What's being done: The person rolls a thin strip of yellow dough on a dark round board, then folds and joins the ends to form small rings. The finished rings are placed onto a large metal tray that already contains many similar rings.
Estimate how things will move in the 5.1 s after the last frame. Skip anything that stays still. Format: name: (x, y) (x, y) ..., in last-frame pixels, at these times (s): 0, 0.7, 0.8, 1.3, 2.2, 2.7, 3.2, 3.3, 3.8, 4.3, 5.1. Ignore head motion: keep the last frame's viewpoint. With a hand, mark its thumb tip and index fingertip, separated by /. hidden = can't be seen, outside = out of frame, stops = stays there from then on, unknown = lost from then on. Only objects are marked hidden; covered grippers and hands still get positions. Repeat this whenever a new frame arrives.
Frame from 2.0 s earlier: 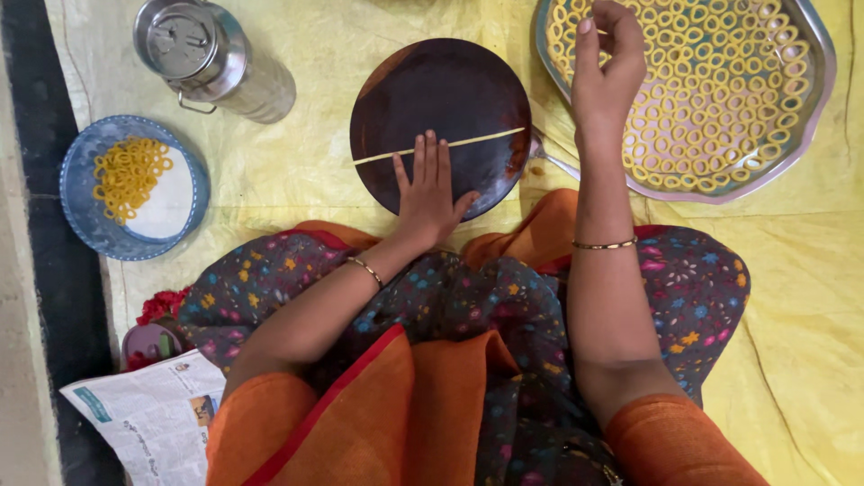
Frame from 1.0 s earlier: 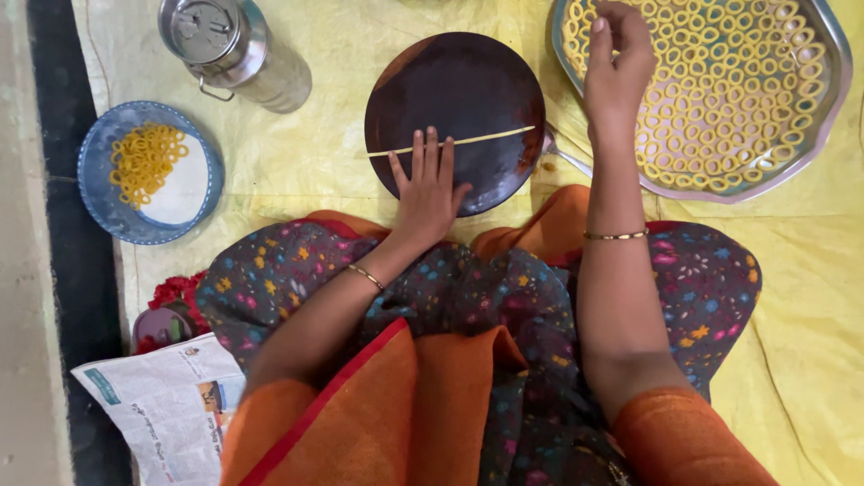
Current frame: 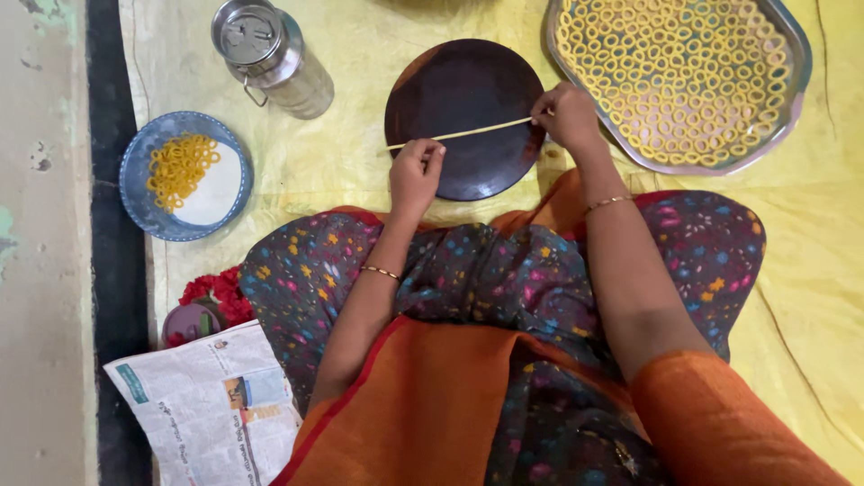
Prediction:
thin yellow dough strip: (459, 134) (479, 60) (480, 50) (461, 45) (400, 100) (451, 76) (404, 98) (451, 64) (462, 75) stops
left hand: (443, 147)/(439, 147) (483, 101)/(490, 114) (482, 100)/(488, 108) (481, 94)/(483, 91) (481, 94)/(487, 96) (482, 96)/(486, 102) (488, 111)/(483, 96) (485, 109)/(478, 84) (494, 95)/(490, 82) (485, 91)/(480, 91) (473, 91)/(477, 87)
right hand: (537, 115)/(534, 109) (522, 76)/(520, 62) (522, 75)/(519, 61) (499, 93)/(498, 80) (496, 88)/(506, 73) (493, 100)/(486, 90) (501, 93)/(501, 78) (502, 91)/(504, 67) (499, 88)/(496, 69) (496, 96)/(492, 73) (500, 74)/(499, 61)

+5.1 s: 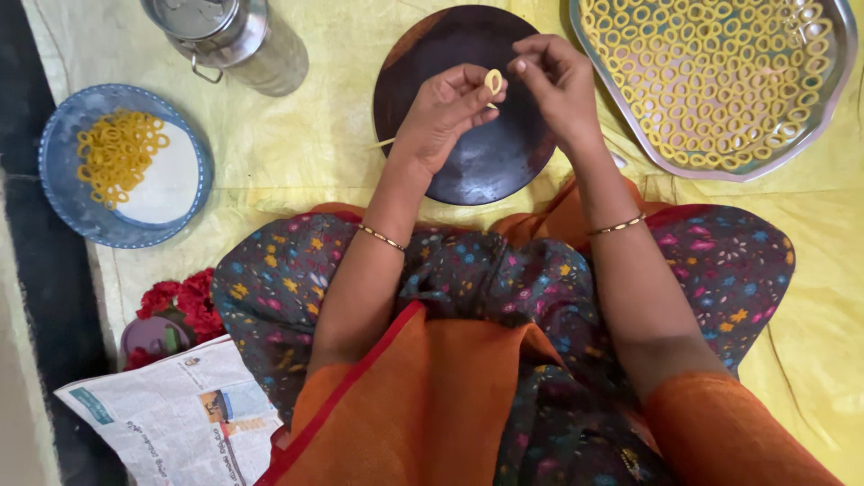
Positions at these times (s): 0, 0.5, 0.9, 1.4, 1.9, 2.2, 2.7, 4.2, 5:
small yellow dough ring: (494, 82) (483, 99) (469, 105) (470, 104) (486, 96) (488, 94) (492, 90) outside hidden
left hand: (487, 92)/(491, 86) (479, 103)/(490, 94) (455, 105)/(467, 106) (460, 114)/(466, 109) (462, 103)/(480, 100) (467, 103)/(486, 99) (470, 106)/(483, 109) (470, 96)/(480, 94) (466, 96)/(475, 91)
right hand: (518, 66)/(518, 48) (508, 77)/(508, 62) (500, 83)/(502, 69) (499, 97)/(503, 84) (486, 110)/(493, 88) (492, 108)/(494, 89) (501, 92)/(500, 86) outside (592, 0)/outside

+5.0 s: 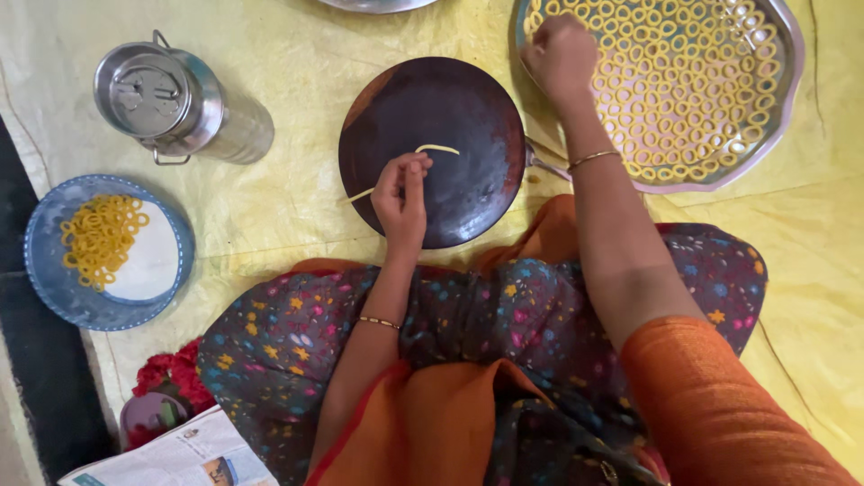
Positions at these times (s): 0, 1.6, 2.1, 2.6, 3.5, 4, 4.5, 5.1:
thin yellow dough strip: (420, 150) (420, 150) (420, 150) (420, 150) (410, 236) (417, 219) (407, 199) (435, 192)
large metal tray of dough rings: (659, 73) (692, 83) (679, 77) (668, 72) (631, 81) stops
left hand: (414, 165)/(423, 158) (448, 196)/(447, 188) (440, 185)/(431, 159) (442, 180)/(429, 152) (382, 223)/(364, 206) (380, 224)/(361, 201) (372, 210)/(360, 197) (516, 214)/(511, 157)
right hand: (525, 50)/(538, 46) (543, 29)/(566, 22) unknown

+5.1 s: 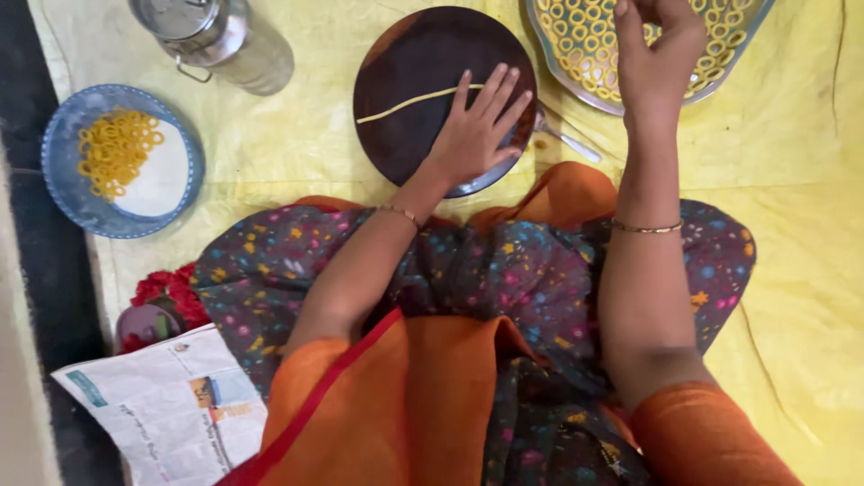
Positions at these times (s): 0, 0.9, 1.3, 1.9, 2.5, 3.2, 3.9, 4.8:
thin yellow dough strip: (432, 94) (452, 102) (449, 87) (464, 108) (452, 117) (458, 85) (462, 104) (464, 98)
left hand: (519, 148)/(521, 83) (550, 139)/(561, 76) (565, 85)/(564, 19) (551, 133)/(548, 65) (538, 121)/(524, 55) (423, 61)/(393, 12) (444, 105)/(425, 44) (487, 100)/(471, 35)
right hand: (622, 6)/(624, 4) outside outside outside (606, 2)/outside (598, 12)/(595, 4) (596, 13)/(594, 7) (594, 18)/(592, 9)

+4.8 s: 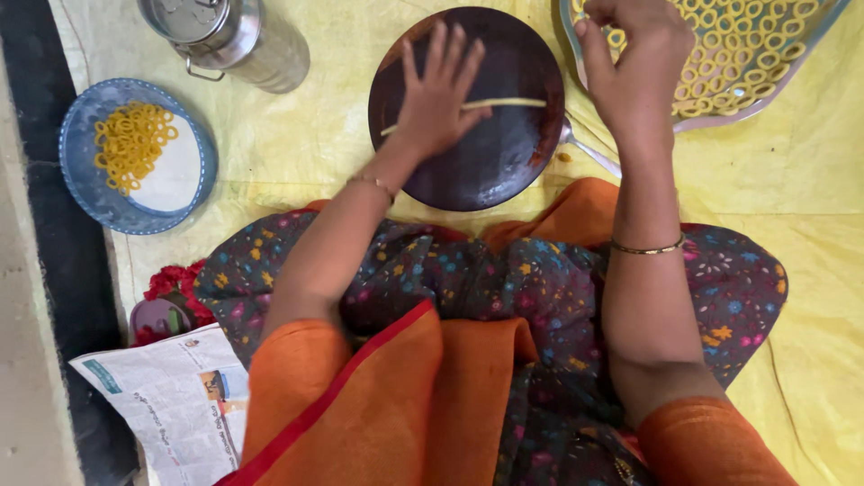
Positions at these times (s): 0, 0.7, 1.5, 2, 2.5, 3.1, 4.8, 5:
thin yellow dough strip: (467, 105) (467, 133) (462, 132) (452, 125) (458, 118) (459, 139) (467, 119) (481, 110)
left hand: (490, 108)/(476, 42) (474, 157)/(460, 89) (534, 151)/(539, 79) (579, 115)/(588, 46) (594, 93)/(602, 20) (478, 211)/(471, 177) (576, 139)/(578, 69) (598, 83)/(585, 17)

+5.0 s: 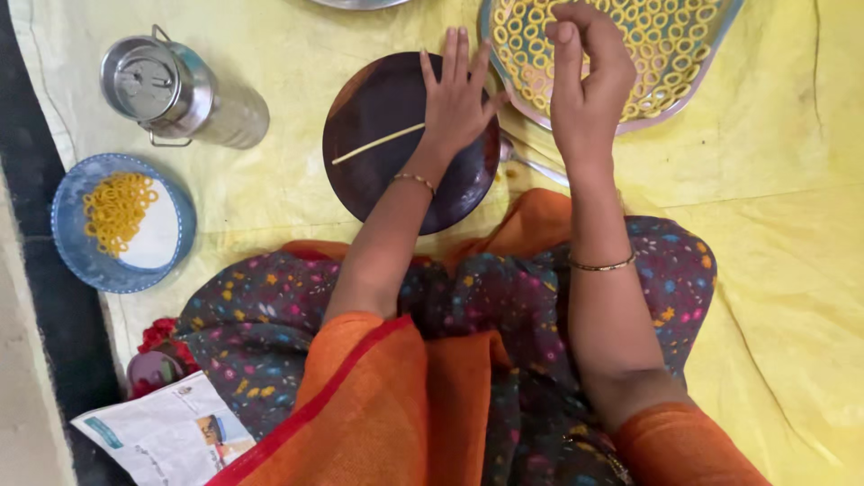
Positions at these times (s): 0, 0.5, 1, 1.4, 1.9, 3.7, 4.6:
thin yellow dough strip: (410, 130) (425, 138) (414, 120) (394, 119) (378, 117) (416, 78) (324, 145)
left hand: (511, 92)/(487, 36) (527, 148)/(513, 87) (412, 97)/(399, 96) (402, 123)/(395, 110) (412, 102)/(408, 85) (413, 86)/(415, 90) (406, 89)/(414, 92)
right hand: (568, 33)/(562, 25) (553, 12)/(556, 10) (486, 90)/(486, 71) (470, 99)/(468, 87) (441, 82)/(437, 71) unknown

